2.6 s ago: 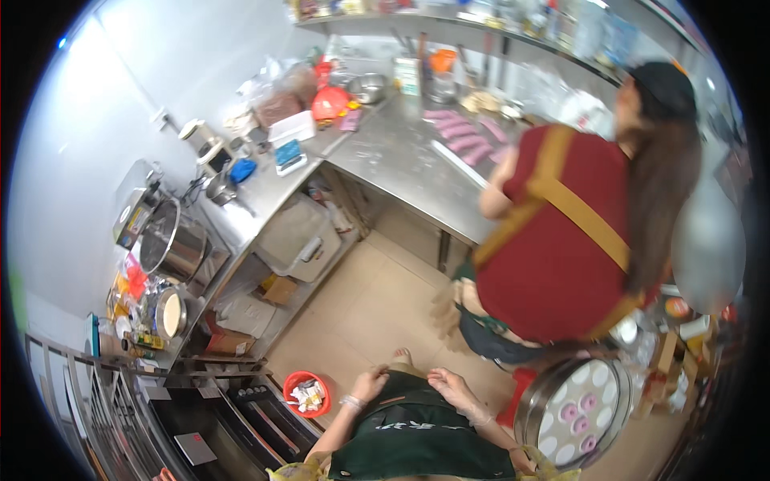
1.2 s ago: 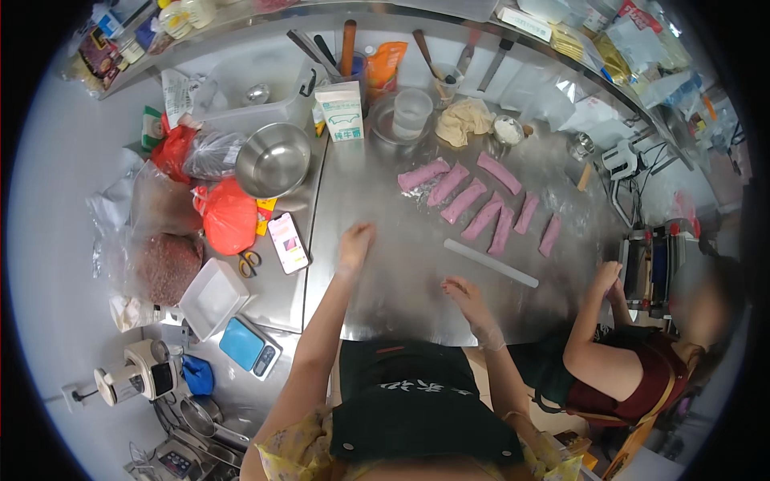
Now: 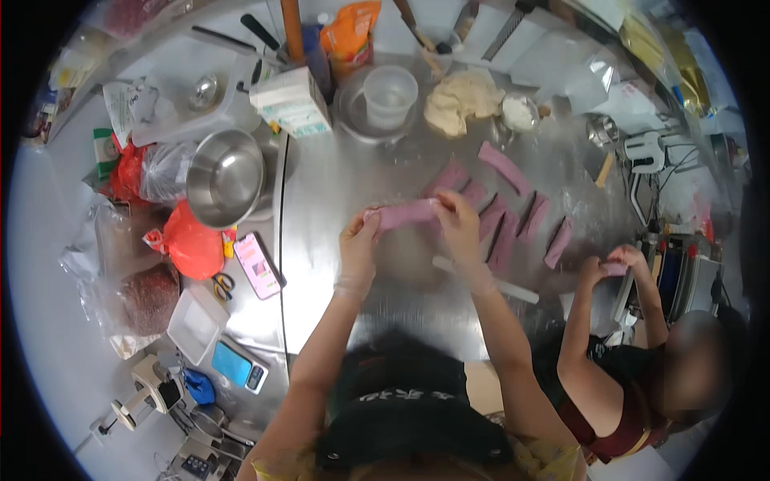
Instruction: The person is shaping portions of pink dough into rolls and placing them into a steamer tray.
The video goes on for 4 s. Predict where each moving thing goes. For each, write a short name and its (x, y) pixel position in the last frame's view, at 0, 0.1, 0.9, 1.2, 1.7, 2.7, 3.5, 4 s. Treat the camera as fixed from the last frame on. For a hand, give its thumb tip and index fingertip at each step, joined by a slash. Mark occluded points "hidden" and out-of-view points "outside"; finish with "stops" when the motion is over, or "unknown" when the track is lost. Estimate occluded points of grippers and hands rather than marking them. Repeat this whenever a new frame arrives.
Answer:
pink dough portion: (404, 214) (402, 277) (396, 309) (405, 308) (394, 306) (397, 305) (405, 310) (393, 320)
left hand: (377, 211)/(381, 206) (370, 269)/(376, 264) (389, 314)/(397, 294) (399, 315)/(407, 291) (418, 312)/(424, 294) (417, 311)/(423, 295) (402, 316)/(409, 284) (391, 334)/(395, 307)
right hand: (435, 202)/(438, 195) (430, 267)/(431, 259) (405, 316)/(400, 295) (422, 313)/(420, 292) (426, 308)/(426, 293) (424, 306)/(424, 296) (423, 312)/(426, 292) (395, 335)/(400, 309)

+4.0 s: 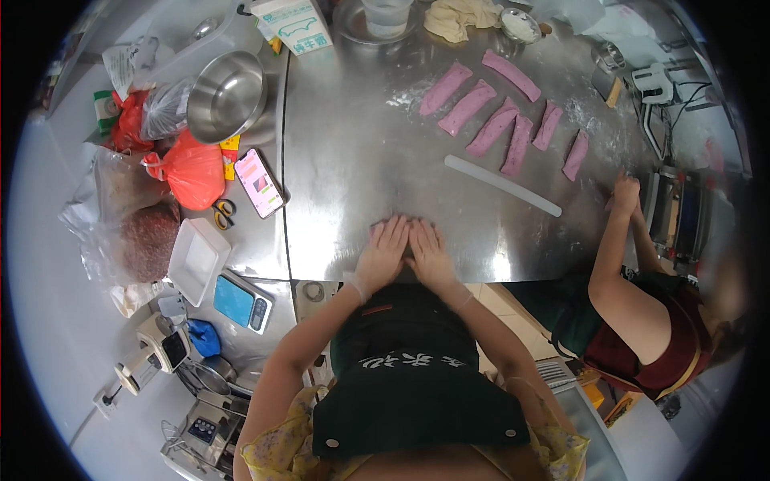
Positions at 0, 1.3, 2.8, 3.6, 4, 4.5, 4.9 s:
white rolling pin: (504, 185) (504, 185) (438, 247) (449, 249) (488, 236) (484, 247) (488, 225)
left hand: (404, 257)/(407, 225) (404, 239)/(416, 204) (460, 253)/(468, 207) (497, 247)/(506, 212) (467, 245)/(474, 222) (469, 265)/(462, 233) (473, 243)/(463, 206)
right hand: (408, 258)/(413, 226) (442, 231)/(437, 229) (429, 282)/(444, 265) (446, 274)/(462, 253) (496, 243)/(487, 225) (468, 251)/(471, 227) (472, 218)/(476, 193)

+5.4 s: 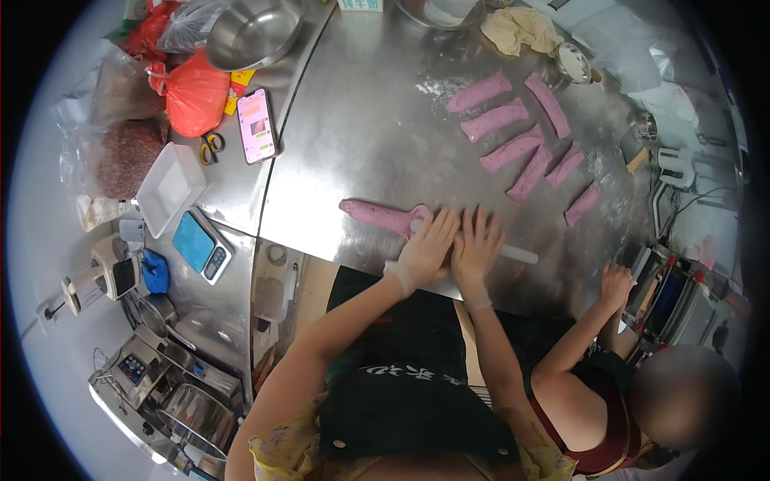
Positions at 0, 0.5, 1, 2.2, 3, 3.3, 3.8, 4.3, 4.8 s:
pink dough portion: (384, 216) (382, 215) (398, 222) (420, 228) (425, 240) (418, 229) (419, 229) (423, 232) (427, 232)
white rolling pin: (474, 242) (493, 211) stops
left hand: (447, 263)/(452, 219) (365, 227)/(364, 194) (378, 222)/(376, 204) (381, 235)/(389, 215) (415, 217)/(418, 219) (416, 208)/(413, 209) (414, 212)/(414, 205) (413, 226)/(419, 209) (417, 235)/(424, 221)
right hand: (455, 234)/(470, 210) (480, 216)/(488, 195) (377, 235)/(395, 205) (419, 234)/(424, 216) (455, 244)/(453, 233) (425, 226)/(441, 215) (425, 230)/(426, 217) (432, 232)/(440, 214) (428, 237)/(438, 219)

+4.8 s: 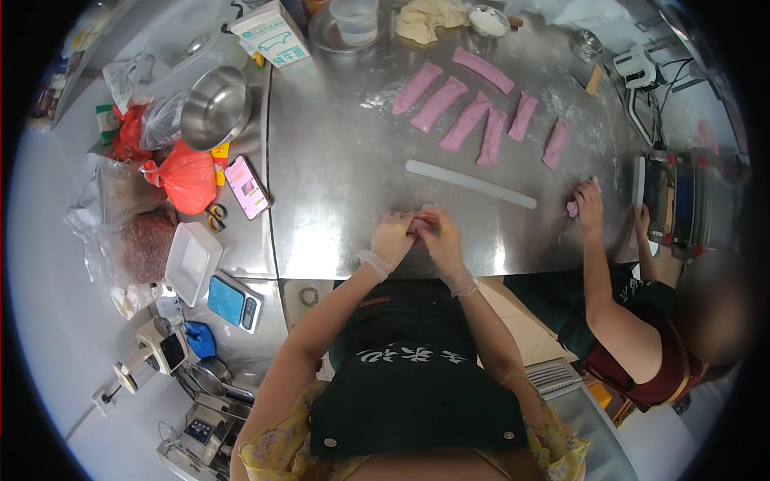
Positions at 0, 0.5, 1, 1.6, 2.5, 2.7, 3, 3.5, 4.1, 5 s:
pink dough portion: (419, 226) (420, 229) (420, 230) (417, 234) (413, 241) (417, 235) (417, 227) (419, 226) (418, 232) (429, 240)
left hand: (414, 232)/(416, 218) (416, 233)/(418, 220) (412, 233)/(415, 222) (414, 236)/(412, 220) (390, 213)/(427, 205) (388, 209)/(424, 202) (382, 208)/(421, 199) (375, 209)/(419, 193) (382, 204)/(419, 195) (419, 242)/(430, 217)
right hand: (422, 230)/(425, 211) (426, 234)/(429, 214) (423, 239)/(425, 218) (418, 239)/(420, 215) (422, 245)/(427, 224) (412, 258)/(418, 243) (411, 251)/(424, 231) (419, 246)/(429, 230) (436, 237)/(437, 222) (429, 253)/(439, 221)

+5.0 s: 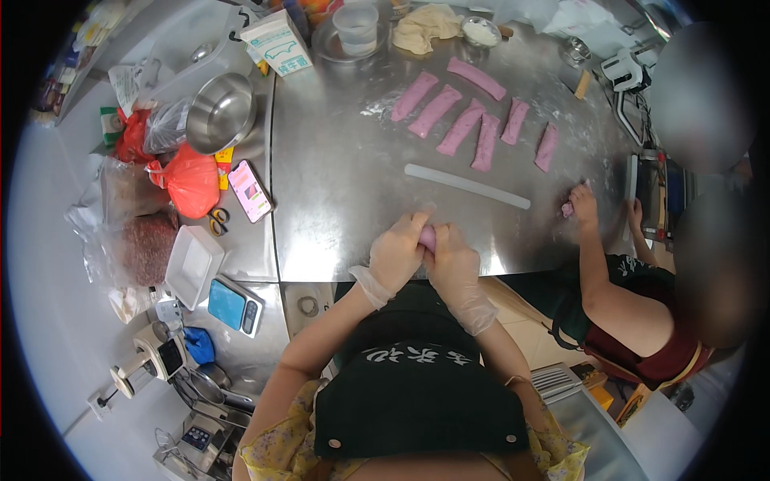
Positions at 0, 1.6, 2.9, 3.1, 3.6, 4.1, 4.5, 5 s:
pink dough portion: (427, 238) (543, 417) (626, 377) (629, 364) (614, 328) stops
left hand: (418, 240)/(428, 215) (531, 408)/(535, 401) (621, 374)/(618, 369) (623, 362)/(620, 356) (606, 325)/(605, 320) (606, 320)/(608, 312) (604, 318)/(609, 313) (599, 318)/(604, 312)
right hand: (428, 251)/(436, 220) (534, 415)/(534, 409) (617, 379)/(619, 373) (622, 365)/(622, 359) (608, 331)/(606, 330) stops

